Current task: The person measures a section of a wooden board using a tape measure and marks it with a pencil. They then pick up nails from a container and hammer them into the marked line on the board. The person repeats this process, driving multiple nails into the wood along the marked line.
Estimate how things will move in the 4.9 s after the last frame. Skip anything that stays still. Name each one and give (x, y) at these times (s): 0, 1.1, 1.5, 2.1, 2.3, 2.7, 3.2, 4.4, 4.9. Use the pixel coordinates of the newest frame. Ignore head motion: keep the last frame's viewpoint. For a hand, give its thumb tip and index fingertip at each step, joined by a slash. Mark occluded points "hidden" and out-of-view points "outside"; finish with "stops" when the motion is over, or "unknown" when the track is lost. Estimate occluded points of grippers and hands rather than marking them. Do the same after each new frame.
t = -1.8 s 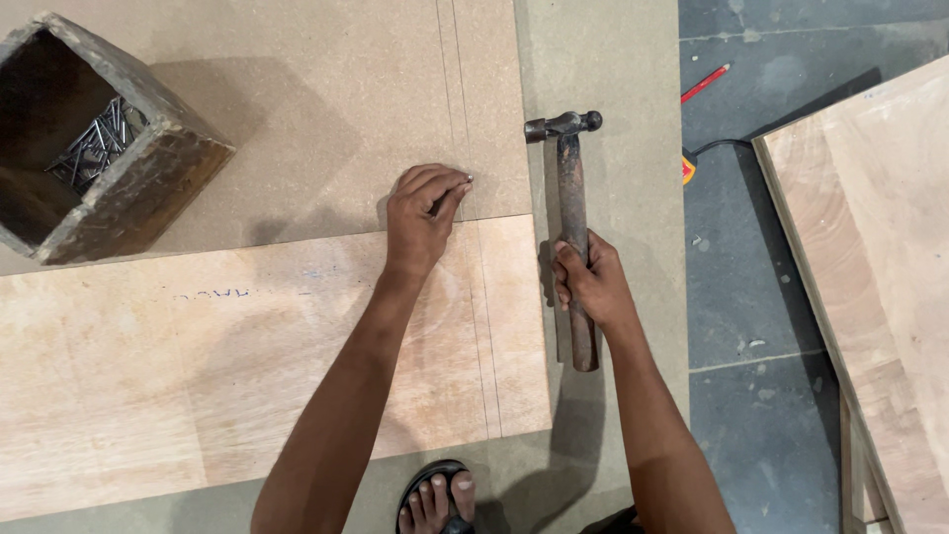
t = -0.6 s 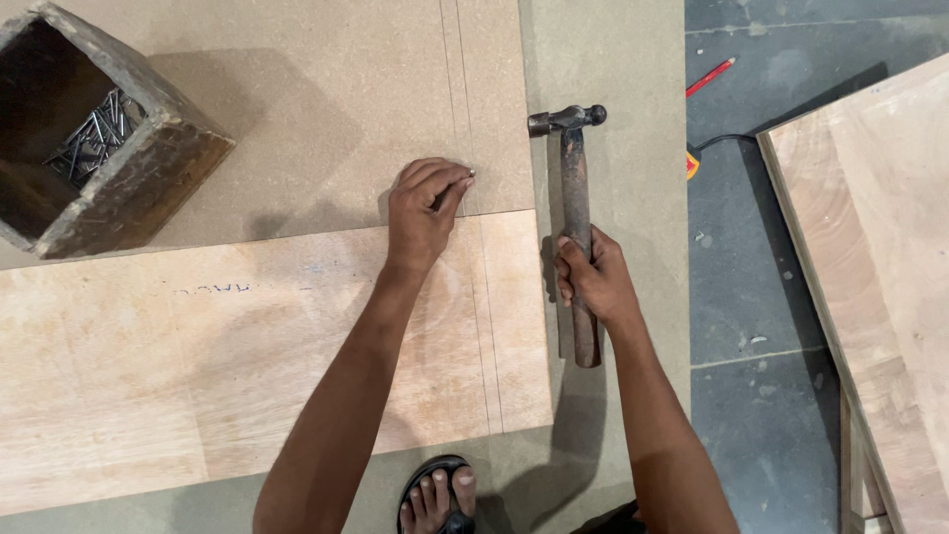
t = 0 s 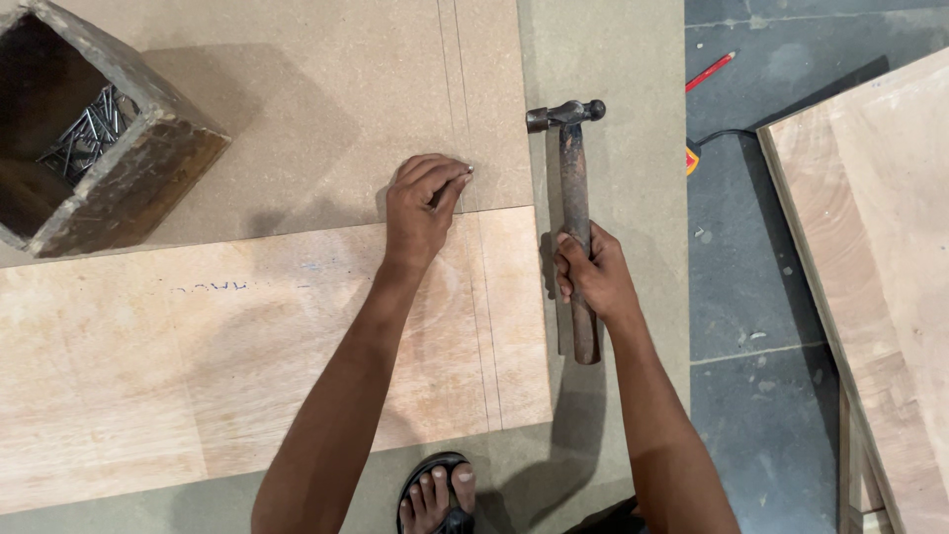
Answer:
ball-peen hammer: (575, 199) (539, 233) (574, 225) (575, 224) (571, 229) (568, 231) (558, 232) (541, 225) (550, 225)
steel nail: (469, 169) (474, 178) (476, 181) (475, 183) (475, 183) (473, 180) (473, 179) hidden (476, 188)
right hand: (559, 235)/(559, 248) (565, 289)/(581, 272) (581, 304)/(603, 274) (581, 303)/(597, 286) (579, 307)/(595, 290) (576, 309)/(589, 295) (568, 306)/(583, 283) (561, 288)/(579, 271) (572, 308)/(588, 281)

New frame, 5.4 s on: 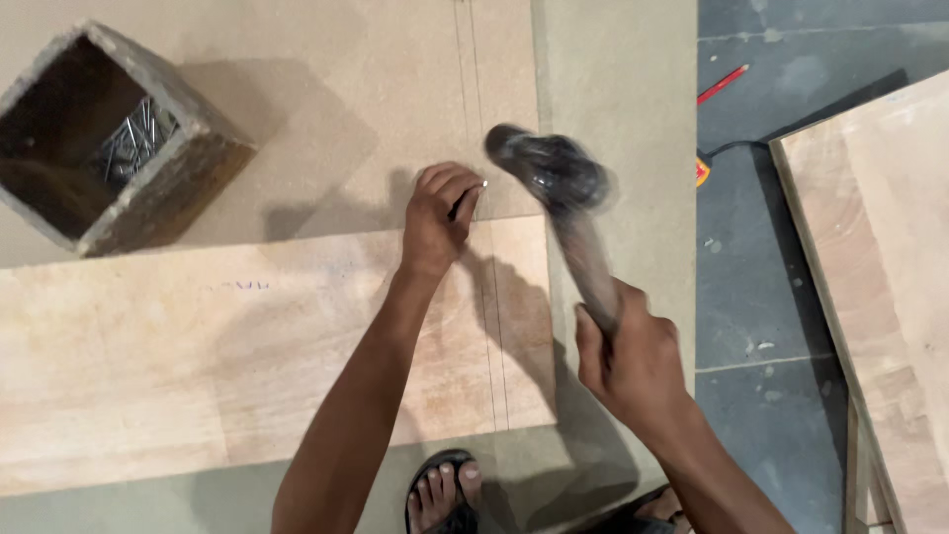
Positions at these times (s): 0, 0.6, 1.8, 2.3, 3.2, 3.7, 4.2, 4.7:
ball-peen hammer: (578, 240) (624, 254) (557, 253) (524, 243) (559, 221) (604, 228) (574, 233) (551, 245)
wooden box of nails: (114, 141) (114, 141) (114, 141) (114, 141) (114, 141) (124, 204) (229, 284) (199, 252)
steel nail: (483, 184) (480, 184) (476, 184) (481, 166) (489, 134) stops
left hand: (476, 191)/(479, 181) (482, 193)/(474, 180) (478, 190)/(470, 179) (474, 195)/(432, 134) (470, 201)/(428, 138) (202, 241)/(176, 220) (259, 293)/(252, 288) (225, 248)/(224, 249)
right hand: (578, 312)/(598, 287) (599, 319)/(625, 302) (556, 311)/(574, 292) (545, 295)/(560, 277) (551, 291)/(567, 283) (581, 258)/(581, 279) (556, 273)/(555, 292) (532, 274)/(533, 293)

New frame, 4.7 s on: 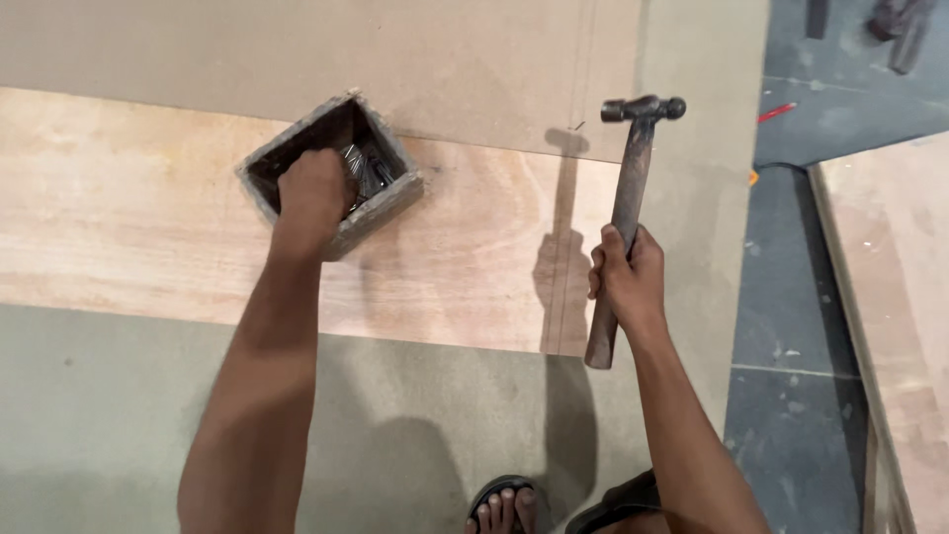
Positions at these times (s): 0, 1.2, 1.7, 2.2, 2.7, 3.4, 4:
ball-peen hammer: (627, 203) (606, 226) stops
wooden box of nails: (331, 174) (367, 135) stops
left hand: (346, 176)/(344, 177) (556, 151)/(557, 145) (555, 161)/(554, 153) stops
right hand: (608, 225)/(605, 242) (587, 247)/(581, 259) stops

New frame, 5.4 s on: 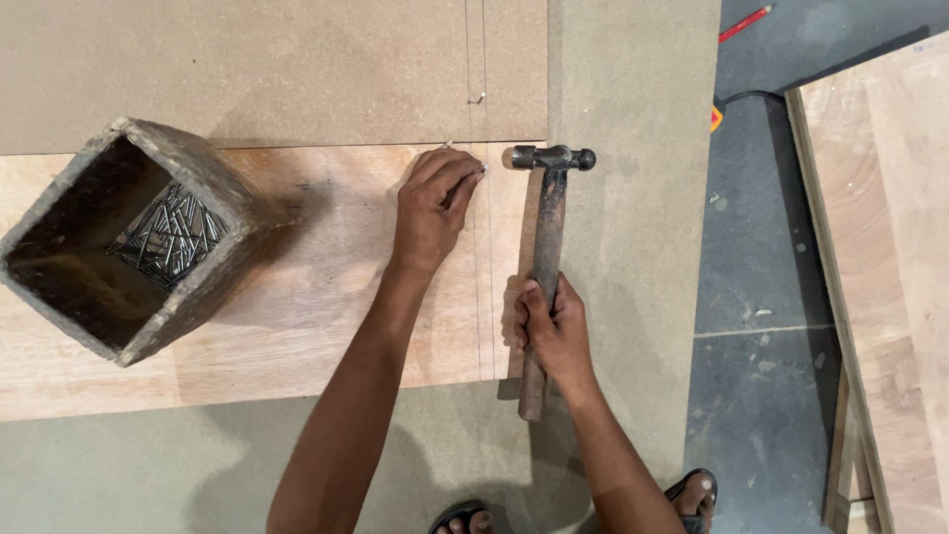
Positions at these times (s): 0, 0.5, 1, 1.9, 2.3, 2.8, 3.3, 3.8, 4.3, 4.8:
ball-peen hammer: (546, 251) (553, 243) (550, 233) (549, 229) (548, 232) (548, 226) (570, 237) (600, 235) (591, 209) (621, 252)
steel nail: (482, 171) (484, 174) (478, 182) hidden hidden hidden (476, 185) (474, 162) (463, 160) (457, 175)
left hand: (478, 176)/(479, 166) (477, 181)/(478, 170) (476, 187)/(476, 175) (475, 186)/(476, 174) (480, 192)/(478, 178) (472, 195)/(476, 178) (474, 187)/(473, 176) (471, 177)/(472, 165) (463, 167)/(462, 157) (226, 175)/(226, 147)
right hand: (526, 279)/(521, 294) (549, 292)/(558, 287) (568, 293)/(585, 281) (566, 289)/(584, 270) (561, 291)/(577, 279) (564, 295)/(582, 276) (568, 303)/(584, 283) (572, 305)/(591, 286) (576, 267)/(586, 270) (594, 291)/(595, 307)

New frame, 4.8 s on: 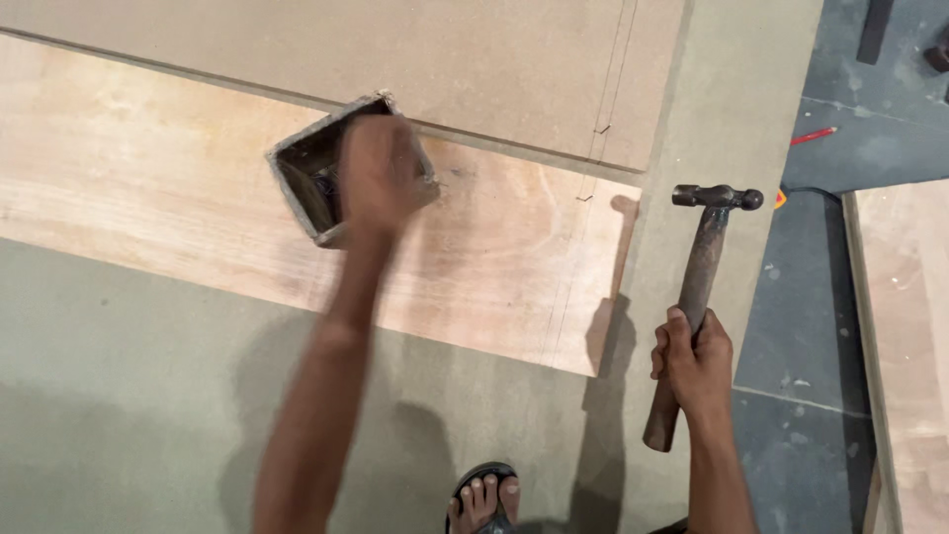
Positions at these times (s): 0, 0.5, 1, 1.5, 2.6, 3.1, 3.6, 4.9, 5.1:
ball-peen hammer: (698, 282) (695, 285) (681, 311) (637, 328) (631, 336) stops
wooden box of nails: (350, 171) (347, 150) (382, 167) stops
steel nail: hidden hidden hidden (536, 301) (561, 284) (559, 286) stops
left hand: (397, 157)/(405, 137) (364, 161)/(365, 147) (494, 276)/(497, 261) (530, 302)/(531, 295) (556, 288)/(556, 282) (556, 289)/(558, 283) (557, 289)/(558, 284) stops
right hand: (670, 309)/(666, 326) (671, 306)/(664, 321) (646, 331)/(653, 338) (602, 345)/(617, 346) (611, 360)/(613, 367) stops

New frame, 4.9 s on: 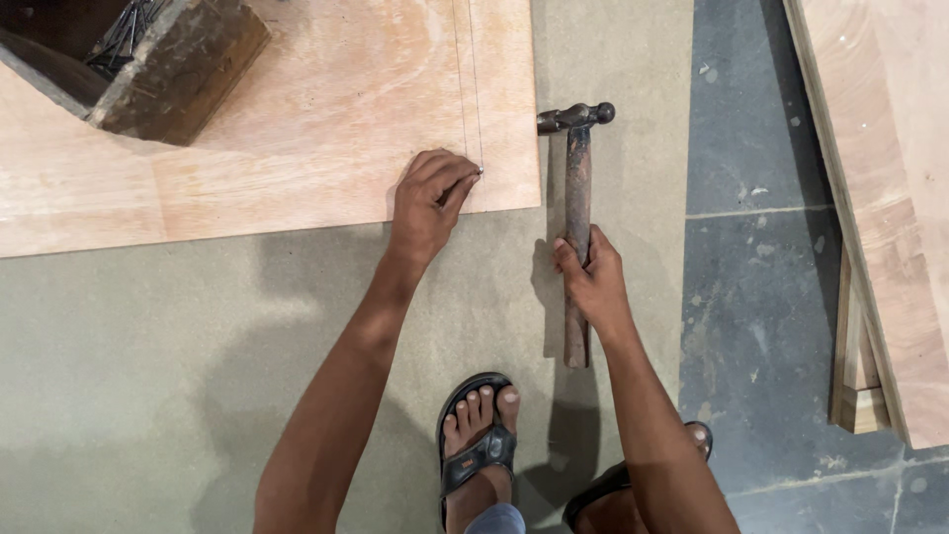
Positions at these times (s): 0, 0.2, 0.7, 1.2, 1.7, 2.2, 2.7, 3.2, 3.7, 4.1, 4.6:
ball-peen hammer: (578, 206) (577, 207) (576, 208) (577, 205) (579, 208) (585, 210) (558, 216) (569, 209) (568, 212) (563, 214) (547, 232)
right hand: (557, 241)/(561, 247) (557, 242)/(560, 248) (557, 242)/(561, 248) (559, 239)/(561, 249) (561, 239)/(563, 248) (570, 252)/(580, 261) (573, 271)/(586, 256) (578, 268)/(590, 262) (579, 271)/(590, 260) (578, 274)/(589, 256) (568, 290)/(585, 268)

